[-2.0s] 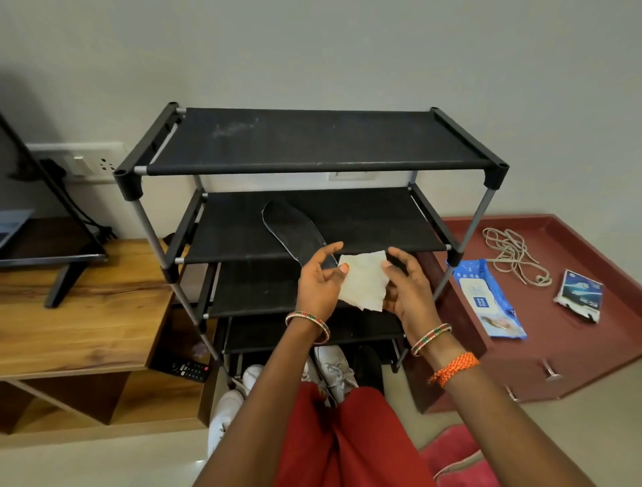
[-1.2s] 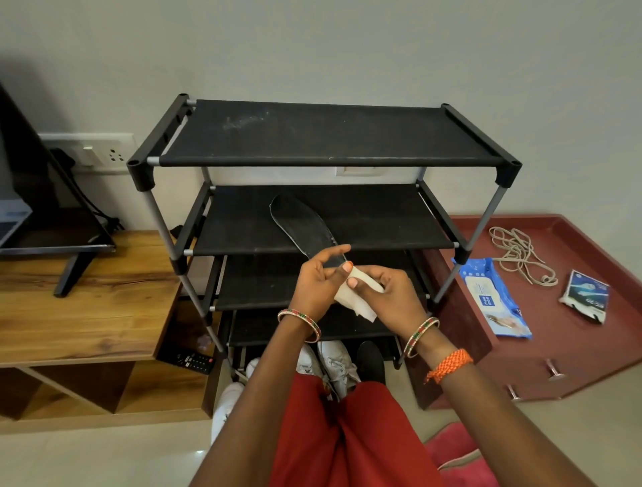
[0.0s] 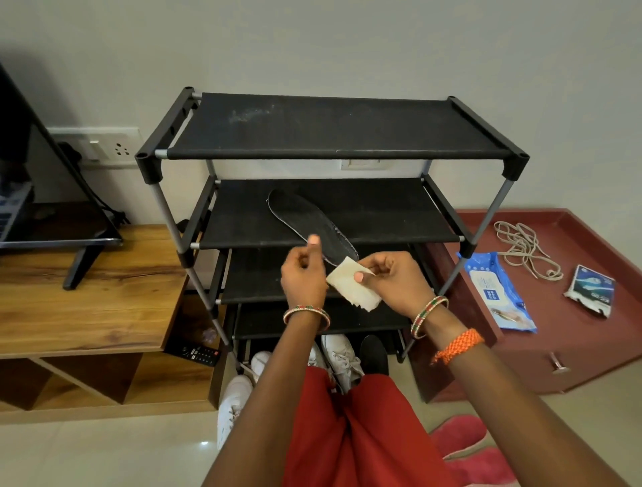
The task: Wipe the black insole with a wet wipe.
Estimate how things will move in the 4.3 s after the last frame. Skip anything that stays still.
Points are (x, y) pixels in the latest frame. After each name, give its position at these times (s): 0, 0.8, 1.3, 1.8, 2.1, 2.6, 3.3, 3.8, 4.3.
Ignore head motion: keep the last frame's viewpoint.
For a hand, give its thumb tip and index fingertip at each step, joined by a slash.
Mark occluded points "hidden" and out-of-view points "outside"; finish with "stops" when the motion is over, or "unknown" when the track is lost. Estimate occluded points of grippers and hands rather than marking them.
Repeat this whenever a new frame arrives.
black insole: (313, 224) (307, 256) (305, 272) (298, 268) (309, 253) (306, 261) (308, 263) (304, 262) (302, 263)
white wet wipe: (353, 283) (378, 262) (343, 261) (316, 263) (302, 271) (299, 320) (307, 293) (309, 297) (297, 331)
left hand: (315, 236)/(321, 254) (291, 274)/(341, 279) (297, 306)/(337, 304) (295, 311)/(324, 308) (295, 310)/(327, 311) (293, 308)/(323, 304) (296, 310)/(320, 303) (293, 309)/(319, 301) (296, 311)/(326, 303)
right hand: (355, 276)/(351, 268) (385, 255)/(389, 255) (358, 263)/(352, 255) (331, 267)/(320, 252) (320, 275)/(305, 269) (306, 337)/(295, 338) (321, 307)/(305, 302) (324, 300)/(310, 301) (311, 334)/(298, 337)

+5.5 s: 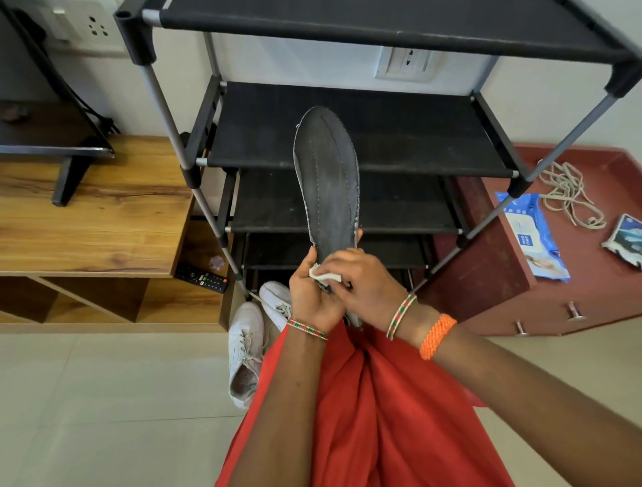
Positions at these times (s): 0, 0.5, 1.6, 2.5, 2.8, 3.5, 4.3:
black insole: (330, 196) (333, 192) (331, 194) (325, 204) (324, 196) (340, 205) (340, 211)
white wet wipe: (323, 275) (331, 253) (338, 245) (337, 271) (348, 254) (344, 267) (334, 292)
left hand: (318, 248)/(349, 242) (321, 249)/(345, 243) (326, 244)/(353, 237) (322, 245)/(357, 236) (324, 245)/(356, 237) (328, 244)/(372, 249) (348, 259)/(370, 255)
right hand: (329, 281)/(314, 276) (338, 258)/(332, 251) (353, 260)/(345, 261) (351, 297)/(334, 289) (357, 277)/(344, 275) (360, 280)/(345, 280) (347, 303)/(339, 305)

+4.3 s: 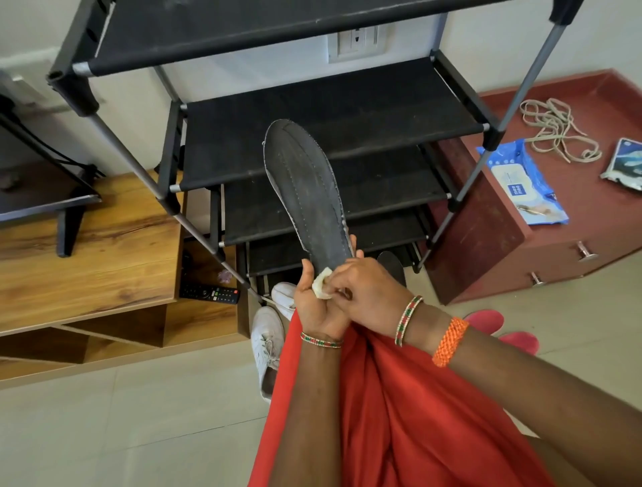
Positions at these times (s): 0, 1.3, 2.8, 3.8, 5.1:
black insole: (312, 206) (308, 198) (324, 214) (322, 215) (329, 218)
white wet wipe: (322, 284) (337, 257) (338, 212) (337, 224) (342, 225)
left hand: (327, 250)/(352, 241) (325, 246)/(343, 237) (304, 239)/(347, 236) (303, 242)/(343, 240) (306, 244)/(353, 251)
right hand: (335, 292)/(330, 295) (350, 274)/(341, 276) (348, 214)/(342, 216) (346, 226)/(332, 210) (365, 241)/(348, 241)

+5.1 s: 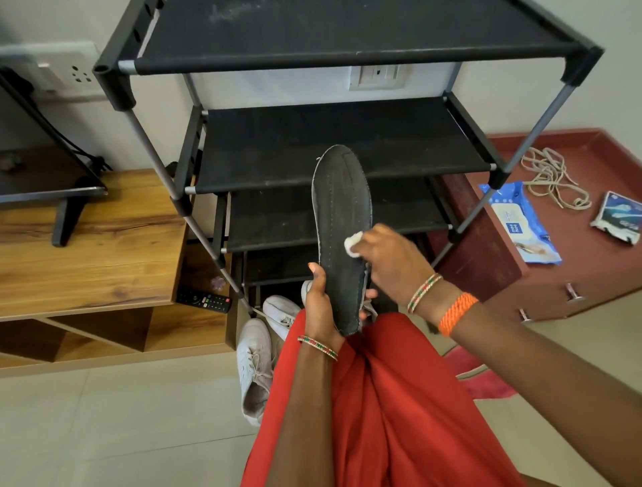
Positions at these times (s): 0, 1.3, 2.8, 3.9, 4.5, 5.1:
black insole: (340, 236) (337, 236) (323, 255) (350, 257) (351, 255) (348, 259)
white wet wipe: (353, 244) (343, 279) (324, 295) (340, 292) (339, 298) (337, 299)
left hand: (316, 259)/(360, 271) (309, 260)/(350, 267) (299, 264)/(349, 250) (327, 261)/(357, 263) (331, 265)/(362, 259) (332, 264)/(361, 261)
right hand: (375, 262)/(358, 260) (354, 303)/(348, 295) (332, 326)/(325, 318) (350, 301)/(335, 306) (359, 314)/(342, 316) (344, 310)/(330, 306)

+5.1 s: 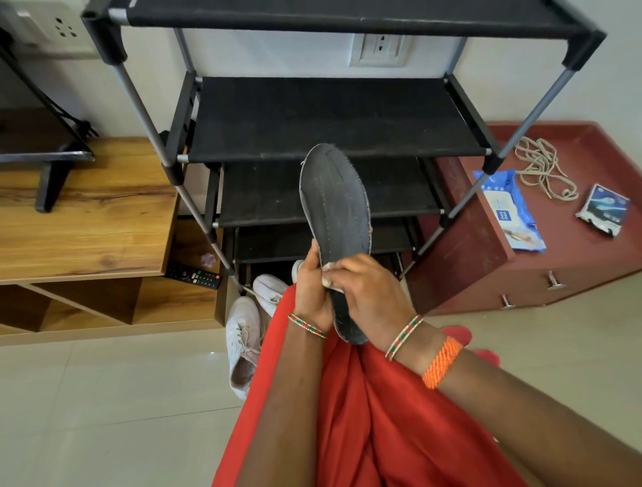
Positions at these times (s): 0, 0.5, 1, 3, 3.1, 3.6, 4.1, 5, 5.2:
black insole: (341, 236) (346, 232) (343, 245) (324, 212) (323, 207) (315, 207) (315, 222) (344, 204) (344, 225)
white wet wipe: (329, 273) (341, 253) (345, 228) (329, 171) (335, 155) (322, 175) (314, 191) (393, 115) (333, 192)
left hand: (325, 239)/(354, 239) (323, 244)/(367, 247) (321, 238)/(363, 237) (284, 176)/(312, 180) (284, 171)/(303, 174) (268, 161)/(305, 177) (265, 159)/(320, 201) (296, 144)/(397, 186) (301, 146)/(409, 194)
right hand: (336, 283)/(322, 279) (355, 254)/(339, 260) (356, 236)/(339, 226) (350, 181)/(335, 171) (357, 174)/(338, 161) (343, 211)/(330, 192) (348, 214)/(327, 197) (418, 130)/(400, 112) (366, 218)/(344, 204)

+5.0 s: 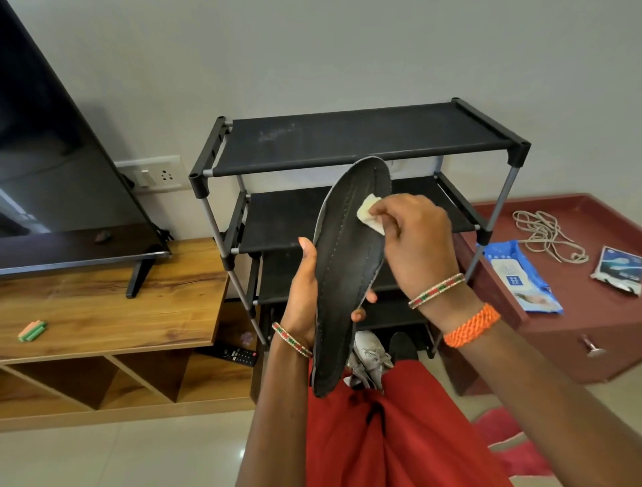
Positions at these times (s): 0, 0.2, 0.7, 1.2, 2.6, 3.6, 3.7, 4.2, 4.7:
black insole: (343, 271) (344, 285) (341, 305) (351, 294) (349, 298) (358, 307) (353, 308) (363, 307) (355, 308)
white wet wipe: (370, 213) (336, 264) (331, 274) (332, 278) (374, 237) (349, 241) (346, 261) (357, 252) (357, 275)
left hand: (309, 235)/(379, 257) (312, 236)/(384, 261) (310, 251)/(368, 268) (332, 271)/(370, 273) (318, 263)/(379, 265) (327, 280)/(386, 281) (325, 278)/(375, 278) (332, 275)/(387, 275) (325, 278)/(382, 291)
right hand: (388, 220)/(374, 211) (361, 281)/(344, 271) (344, 291)/(329, 272) (334, 279)/(332, 280) (379, 234)/(371, 223) (352, 248)/(353, 240) (348, 265)/(346, 252) (369, 256)/(363, 252) (363, 270)/(354, 270)

